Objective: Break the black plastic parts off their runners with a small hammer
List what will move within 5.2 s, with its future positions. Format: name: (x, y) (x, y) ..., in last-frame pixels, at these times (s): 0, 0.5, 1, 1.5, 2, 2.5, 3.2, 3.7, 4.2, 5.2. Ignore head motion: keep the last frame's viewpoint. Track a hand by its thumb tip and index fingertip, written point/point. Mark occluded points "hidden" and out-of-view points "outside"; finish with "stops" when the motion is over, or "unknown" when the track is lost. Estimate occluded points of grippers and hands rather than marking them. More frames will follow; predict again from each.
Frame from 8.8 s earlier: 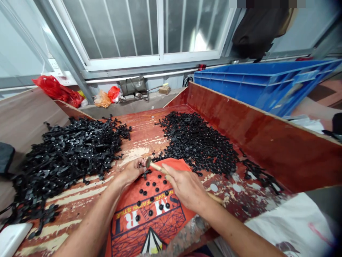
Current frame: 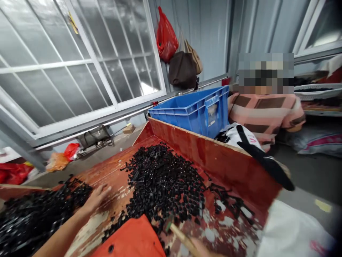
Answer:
small green-headed hammer with wooden handle: (183, 238) (183, 241) (184, 243) (184, 245) (172, 244) outside outside outside outside outside
black plastic runner with parts: hidden hidden (134, 178) (109, 194) outside outside outside outside hidden outside
left hand: (112, 186)/(109, 185) (144, 152)/(142, 150) (134, 184)/(134, 181) (107, 197)/(105, 197) outside outside outside unknown

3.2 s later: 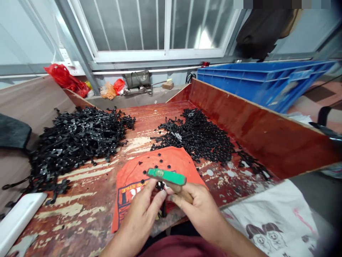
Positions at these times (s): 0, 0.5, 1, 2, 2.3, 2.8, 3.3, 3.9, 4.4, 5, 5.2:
small green-headed hammer with wooden handle: (174, 186) (174, 166) (149, 170) (170, 198) (166, 195) (158, 190) (169, 185) (172, 190) (172, 190) (160, 175) (158, 182)
black plastic runner with parts: (161, 188) (167, 197) (170, 210) (134, 192) (133, 190) (134, 190) (129, 185) (138, 190) (138, 191) stops
left hand: (164, 194)/(166, 183) (143, 199)/(148, 180) (178, 212)/(172, 217) (138, 188)/(134, 201) (136, 188)/(135, 198) (135, 189)/(136, 196) (125, 179)/(124, 164) (137, 179)/(130, 194) (138, 182)/(131, 197) stops
right hand: (171, 195)/(169, 198) (178, 192)/(173, 189) (161, 191)/(154, 188) (180, 205)/(169, 201) (175, 200)/(160, 187) (168, 200)/(156, 183) (177, 193)/(167, 177) (182, 197)/(170, 182) (181, 198)/(169, 182) (169, 184)/(160, 167) (163, 186)/(154, 172)

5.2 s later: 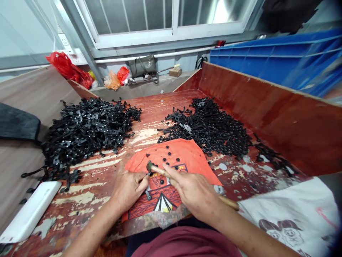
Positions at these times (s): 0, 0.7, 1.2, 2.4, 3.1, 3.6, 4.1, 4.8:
small green-headed hammer with wooden handle: (168, 175) (167, 164) (170, 169) (153, 151) (156, 175) (180, 166) (187, 175) (173, 173)
black plastic runner with parts: (147, 186) (148, 185) (148, 182) (156, 189) (153, 191) (133, 170) (143, 169) (142, 171)
left hand: (146, 176)/(141, 189) (147, 176)/(140, 189) (151, 178)/(152, 180) (165, 195)/(158, 187) (154, 199)/(149, 203) (144, 170)/(138, 175) (150, 169)/(141, 177) (152, 171)/(143, 178)
right hand: (173, 180)/(164, 165) (176, 174)/(168, 155) (166, 187)/(164, 180) (157, 169)/(156, 172) (166, 193)/(172, 199) (181, 178)/(180, 180) (191, 187)/(185, 182) (182, 184)/(170, 168)

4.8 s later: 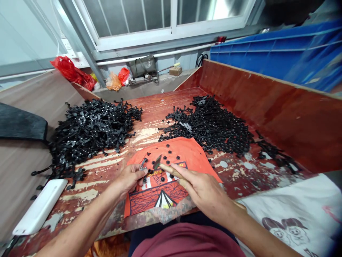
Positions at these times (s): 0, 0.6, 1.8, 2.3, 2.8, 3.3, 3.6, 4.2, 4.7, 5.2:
small green-headed hammer with wooden handle: (173, 171) (167, 173) (182, 175) (181, 176) (180, 178) (174, 173) (168, 166) (165, 163) (170, 162) (167, 178)
left hand: (152, 169)/(144, 176) (151, 169)/(144, 175) (150, 169)/(142, 167) (147, 168)/(143, 168) (152, 170)/(144, 170) stops
right hand: (181, 181)/(170, 166) (174, 180)/(164, 165) (190, 182)/(178, 167) (190, 185)/(177, 169) (190, 186)/(176, 170) (181, 180)/(170, 165) (177, 177)/(166, 160) (174, 175)/(164, 158) (178, 170)/(169, 151) (172, 180)/(163, 165)

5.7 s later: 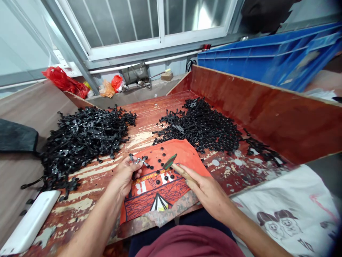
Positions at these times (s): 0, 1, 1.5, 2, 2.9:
small green-headed hammer with wooden handle: (182, 172) (162, 169) (169, 156) (196, 168) (199, 167)
left hand: (144, 164)/(136, 160) (145, 163)/(136, 163) (148, 166)/(141, 165) (134, 115)/(130, 110) (166, 114)/(167, 112)
right hand: (189, 179)/(179, 164) (168, 174)/(158, 159) (176, 164)/(166, 148) (202, 177)/(192, 159) (201, 173)/(192, 166)

